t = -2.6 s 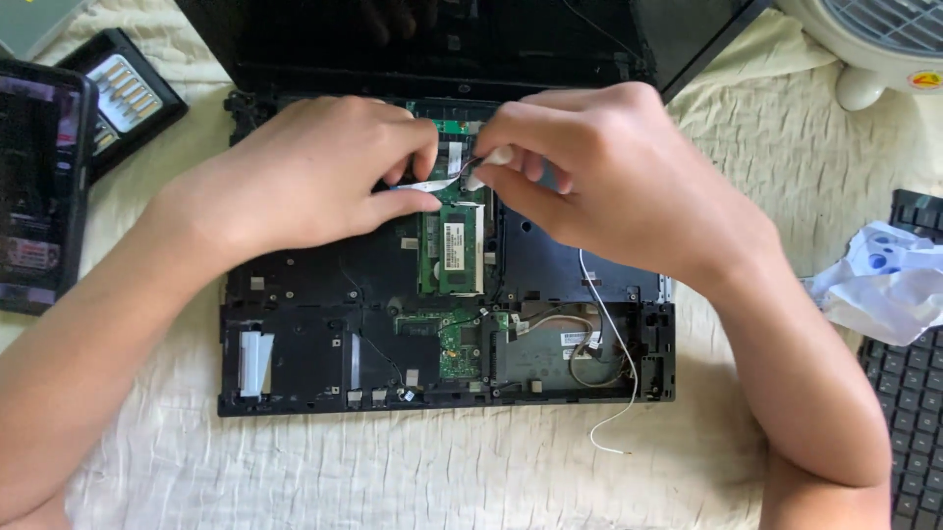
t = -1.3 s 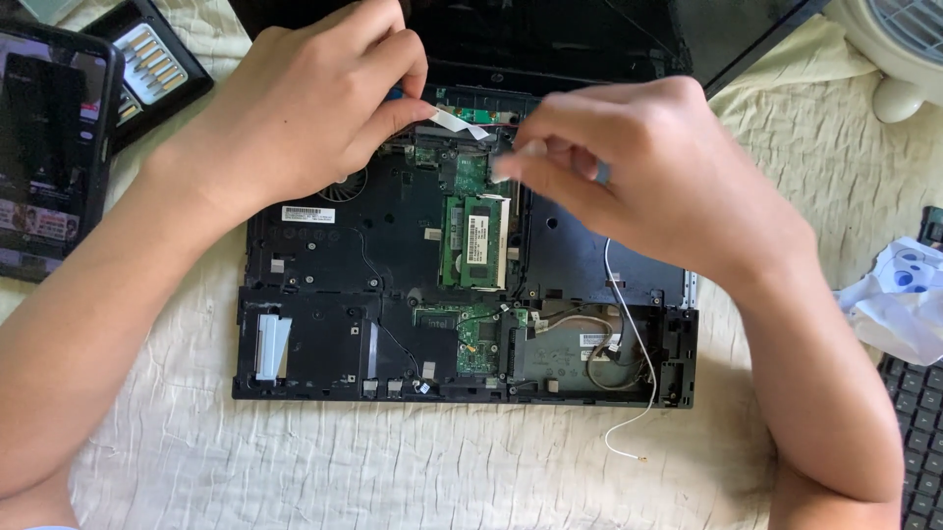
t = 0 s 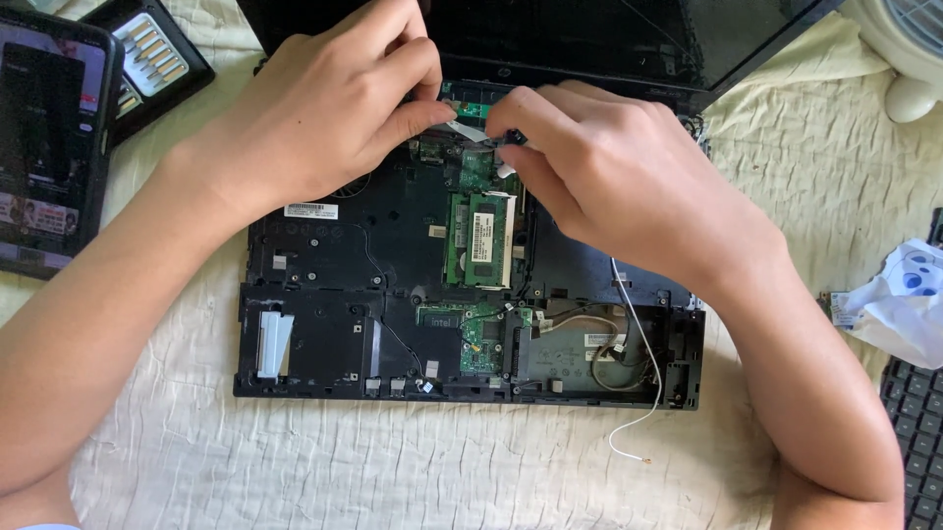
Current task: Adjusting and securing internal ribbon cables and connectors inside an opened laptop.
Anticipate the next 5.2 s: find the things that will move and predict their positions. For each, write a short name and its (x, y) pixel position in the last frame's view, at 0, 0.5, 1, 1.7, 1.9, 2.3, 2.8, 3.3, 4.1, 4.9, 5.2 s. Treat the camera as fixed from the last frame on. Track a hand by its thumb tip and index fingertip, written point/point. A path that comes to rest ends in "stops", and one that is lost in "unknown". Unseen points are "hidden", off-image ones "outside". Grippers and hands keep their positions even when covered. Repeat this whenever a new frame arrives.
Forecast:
white cotton swab: (507, 169) (514, 157) (507, 153) (498, 148) (475, 139) (466, 140) (458, 152) hidden hidden hidden hidden
left hand: (443, 101)/(412, 89) (444, 94)/(417, 88) (447, 96)/(414, 92) (441, 84)/(408, 92) (437, 75)/(408, 83) (432, 84)/(409, 86) stops
right hand: (514, 150)/(512, 130) (516, 152)/(504, 133) (503, 153)/(509, 143) (510, 142)/(500, 130) (488, 132)/(480, 123) (479, 131)/(469, 115) (467, 125)/(457, 106) (458, 123)/(456, 102) (464, 126)/(463, 119) (472, 132)/(446, 117) (461, 130)/(432, 117)

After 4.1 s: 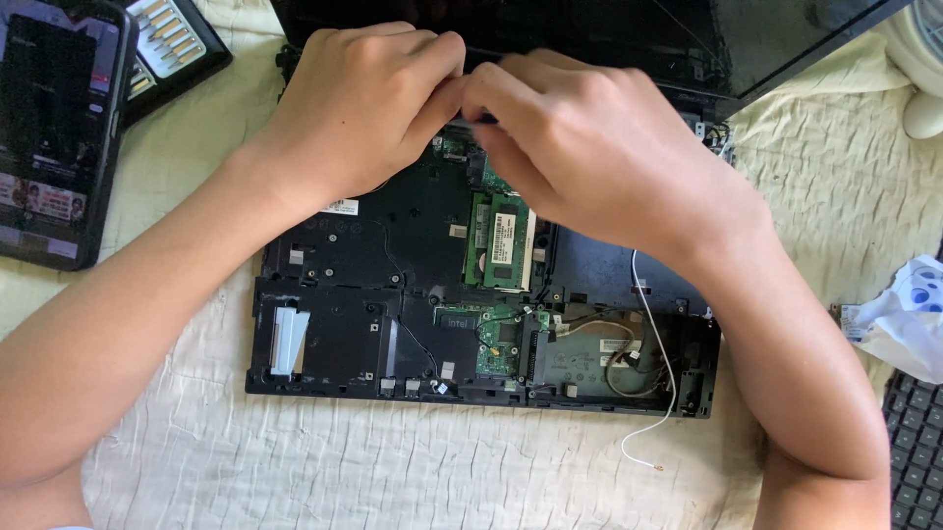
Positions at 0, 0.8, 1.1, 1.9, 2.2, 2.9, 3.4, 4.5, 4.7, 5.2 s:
right hand: (494, 116)/(495, 108) (502, 122)/(478, 105) (491, 120)/(465, 105) (515, 193)/(567, 202) (517, 193)/(568, 207) (524, 183)/(511, 171) (532, 184)/(538, 175) (506, 302)/(526, 307) (513, 309)/(526, 308) (534, 325)/(477, 283)

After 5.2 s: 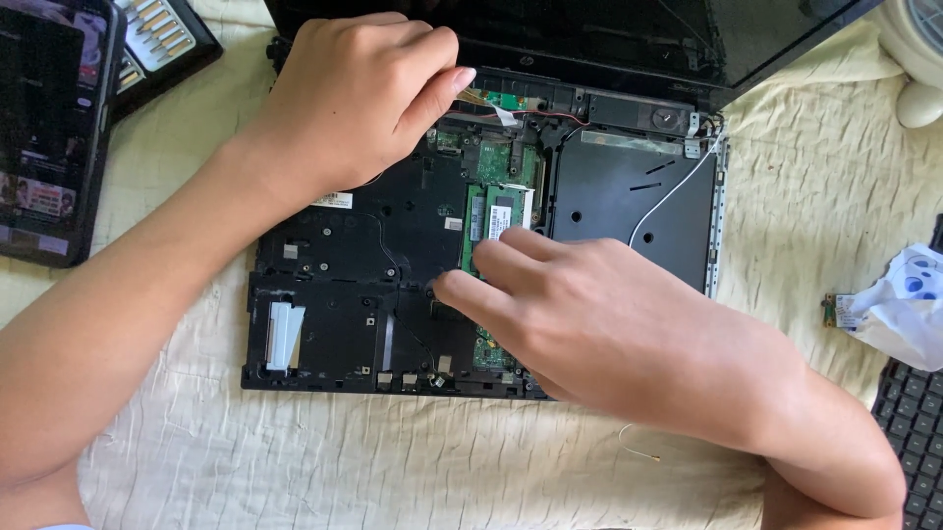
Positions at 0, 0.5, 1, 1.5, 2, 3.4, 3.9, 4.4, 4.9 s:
right hand: (527, 322)/(469, 280) (458, 317)/(522, 323) (517, 325)/(477, 295) (463, 303)/(511, 312) (511, 328)/(489, 313) (498, 341)/(522, 350) (491, 340)/(526, 349) (481, 345)/(514, 353) (478, 344)/(515, 355)

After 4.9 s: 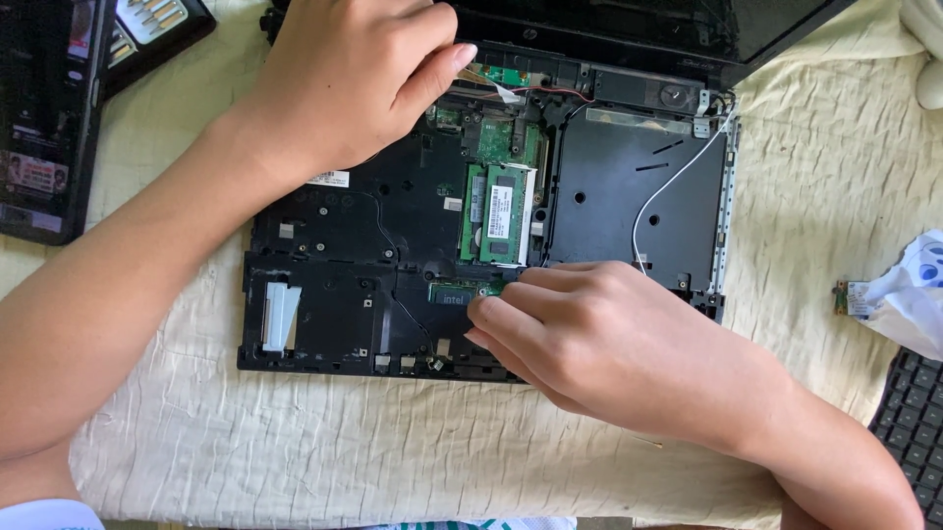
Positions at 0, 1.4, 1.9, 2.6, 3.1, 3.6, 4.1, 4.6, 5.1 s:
right hand: (482, 330)/(521, 341) (522, 338)/(485, 316) (524, 346)/(509, 330) (514, 341)/(528, 344) (521, 344)/(525, 345) (499, 346)/(489, 324) (503, 343)/(525, 345) (518, 345)/(523, 343) (505, 346)/(503, 333)

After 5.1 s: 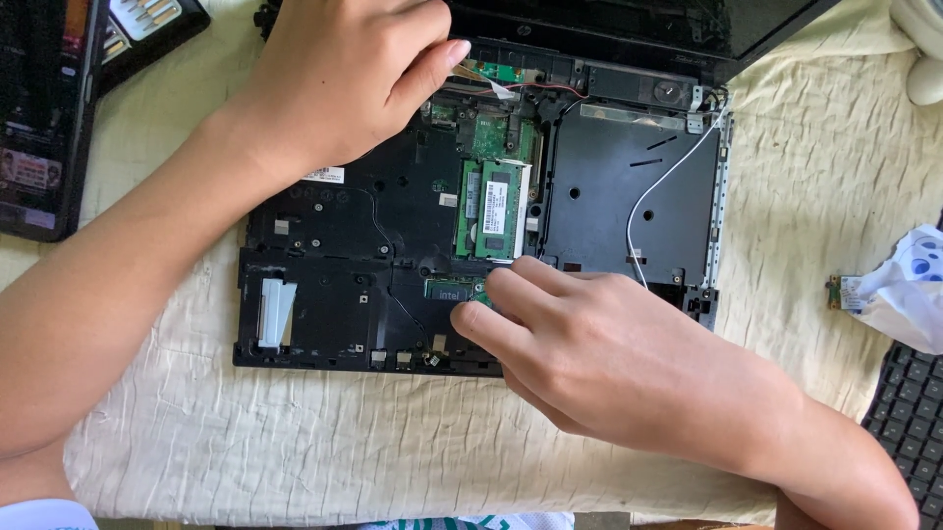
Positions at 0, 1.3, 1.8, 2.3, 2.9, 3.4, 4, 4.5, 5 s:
right hand: (502, 342)/(501, 329) (497, 336)/(492, 316) (513, 339)/(507, 331) (482, 339)/(520, 338) (500, 339)/(514, 342) (509, 337)/(504, 338) (497, 343)/(514, 347) (487, 345)/(484, 323) (512, 351)/(499, 337)

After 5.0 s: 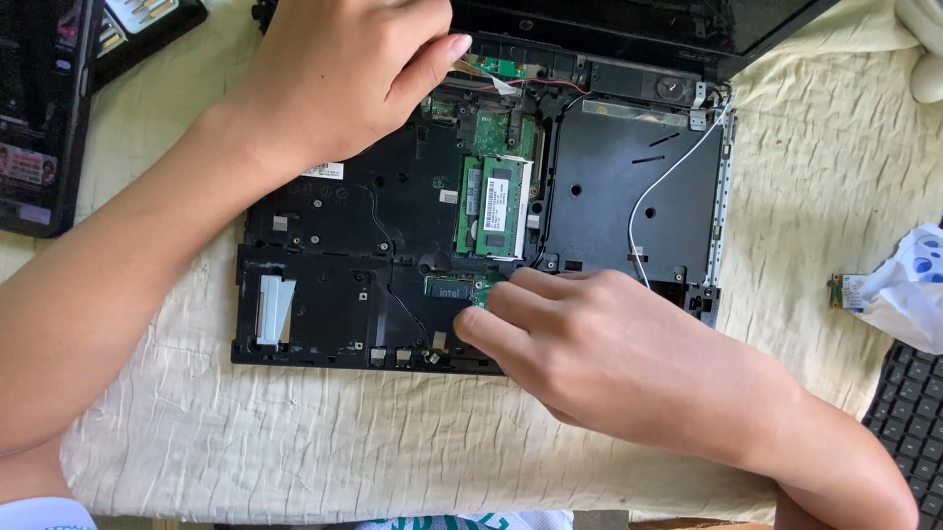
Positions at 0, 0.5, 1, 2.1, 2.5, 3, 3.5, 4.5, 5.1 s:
right hand: (514, 350)/(502, 335) (505, 337)/(523, 345) (502, 343)/(518, 343) (521, 355)/(483, 328) (506, 359)/(489, 340) (483, 349)/(504, 346) (498, 358)/(491, 345) (496, 360)/(466, 336) (478, 358)/(511, 360)

